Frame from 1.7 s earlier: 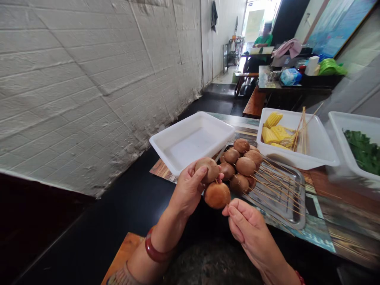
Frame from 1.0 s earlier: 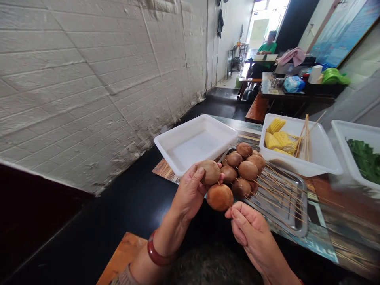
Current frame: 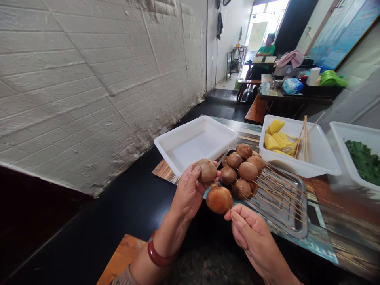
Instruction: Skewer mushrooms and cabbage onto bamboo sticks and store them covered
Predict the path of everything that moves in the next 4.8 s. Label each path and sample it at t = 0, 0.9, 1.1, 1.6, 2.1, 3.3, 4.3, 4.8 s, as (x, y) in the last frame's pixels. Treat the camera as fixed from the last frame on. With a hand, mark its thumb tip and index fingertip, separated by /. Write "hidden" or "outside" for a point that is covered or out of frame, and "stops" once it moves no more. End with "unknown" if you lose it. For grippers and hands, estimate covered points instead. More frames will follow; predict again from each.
skewer with two brown mushrooms: (214, 188) (214, 186) (214, 187) (215, 187) (217, 192) stops
left hand: (202, 165)/(210, 163) (202, 165)/(210, 163) (204, 167)/(212, 165) (207, 171)/(212, 168) (210, 174)/(218, 175) (208, 173)/(210, 170) (213, 176)/(215, 175) (215, 176)/(216, 174)
right hand: (230, 210)/(226, 222) (229, 207)/(225, 218) (229, 206)/(225, 218) (227, 205)/(223, 217) (230, 210)/(228, 223) (234, 226)/(224, 217) (232, 222)/(228, 233) (231, 218)/(226, 229)

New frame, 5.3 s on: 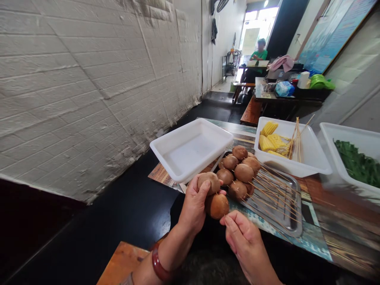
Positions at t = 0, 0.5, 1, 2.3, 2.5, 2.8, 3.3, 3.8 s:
left hand: (211, 179)/(212, 176) (212, 180)/(213, 178) (211, 181)/(215, 178) (211, 182)/(212, 177) (209, 181)/(211, 176) (202, 176)/(211, 174) (205, 177)/(212, 175) (214, 180)/(221, 181)
right hand: (225, 215)/(222, 227) (226, 211)/(223, 223) (230, 225)/(224, 240) (226, 222)/(220, 230) (227, 221)/(219, 229) (228, 217)/(221, 228) (227, 211)/(220, 222) (232, 208)/(224, 218)

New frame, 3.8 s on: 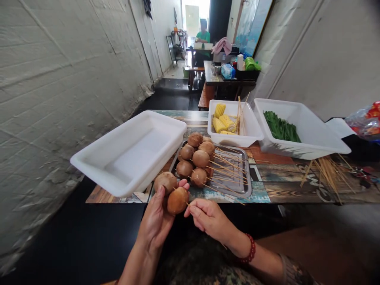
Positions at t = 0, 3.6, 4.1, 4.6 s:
skewer with two brown mushrooms: (173, 193) (199, 198) (210, 192) (212, 192)
left hand: (167, 183)/(178, 179) (196, 185)/(206, 186) (207, 179)/(215, 180) (209, 178)/(217, 180)

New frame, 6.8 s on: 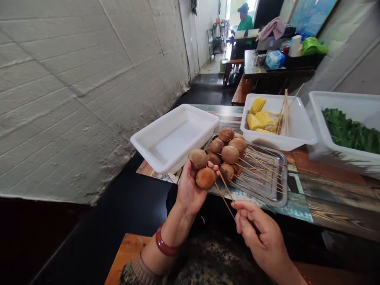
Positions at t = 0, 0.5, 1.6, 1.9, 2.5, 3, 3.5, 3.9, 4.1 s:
skewer with two brown mushrooms: (202, 170) (199, 171) (194, 174) (196, 175) (195, 174) (195, 175) (196, 176) (199, 179) (201, 180)
thin bamboo stick: (229, 208) (223, 209) (216, 210) (215, 204) (216, 201) (214, 203) (212, 204) (214, 205) (216, 205)
left hand: (190, 159)/(206, 159) (186, 159)/(203, 157) (180, 162)/(198, 160) (182, 165)/(201, 164) (195, 170)/(199, 165) (182, 165)/(199, 166) (184, 167)/(201, 169) (188, 168)/(207, 169) (182, 164)/(200, 161)
right hand: (241, 215)/(230, 206) (235, 225)/(221, 205) (227, 222)/(211, 203) (222, 215)/(209, 201) (223, 206)/(216, 207) (218, 208)/(211, 214) (215, 208)/(208, 215) stops

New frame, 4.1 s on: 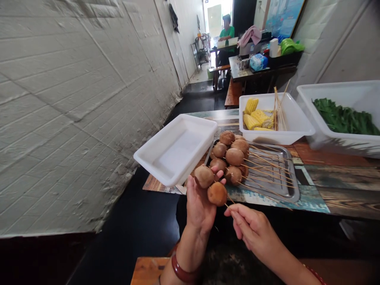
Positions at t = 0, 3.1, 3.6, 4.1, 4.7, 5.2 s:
skewer with two brown mushrooms: (212, 187) (186, 209) (189, 211) (185, 215) (186, 213) (184, 203)
thin bamboo stick: (232, 211) (226, 222) (225, 222) (226, 221) (223, 222) (225, 238)
left hand: (191, 173)/(208, 167) (197, 184)/(201, 176) (199, 187)/(204, 178) (204, 189)/(204, 177) (198, 187)/(204, 176) (188, 175)/(198, 170)
right hand: (231, 210)/(224, 219) (227, 227)/(223, 240) (225, 225)/(222, 236) (226, 223)/(227, 239) (224, 225)/(219, 236) (237, 211)/(230, 204)

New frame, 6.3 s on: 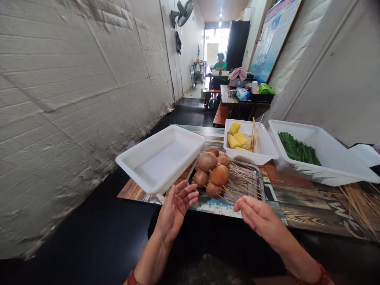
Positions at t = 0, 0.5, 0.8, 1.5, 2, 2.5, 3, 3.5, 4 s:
empty white plastic tub: (162, 157) (162, 157) (162, 157) (162, 157) (164, 157) (163, 145) stops
left hand: (178, 183)/(188, 182) (187, 184)/(188, 179) (212, 186)/(207, 166) (218, 182)/(217, 164) (166, 187)/(160, 171) (174, 169)/(171, 164) (190, 183)/(190, 175) (189, 178)/(188, 171) (190, 179)/(191, 175)
right hand: (238, 203)/(235, 215) (235, 193)/(236, 199) (247, 194)/(242, 188) (245, 192)/(240, 175) (275, 193)/(268, 185) (287, 198)/(281, 193) (264, 195)/(262, 186) (262, 189)/(263, 183) (259, 188)/(263, 186)

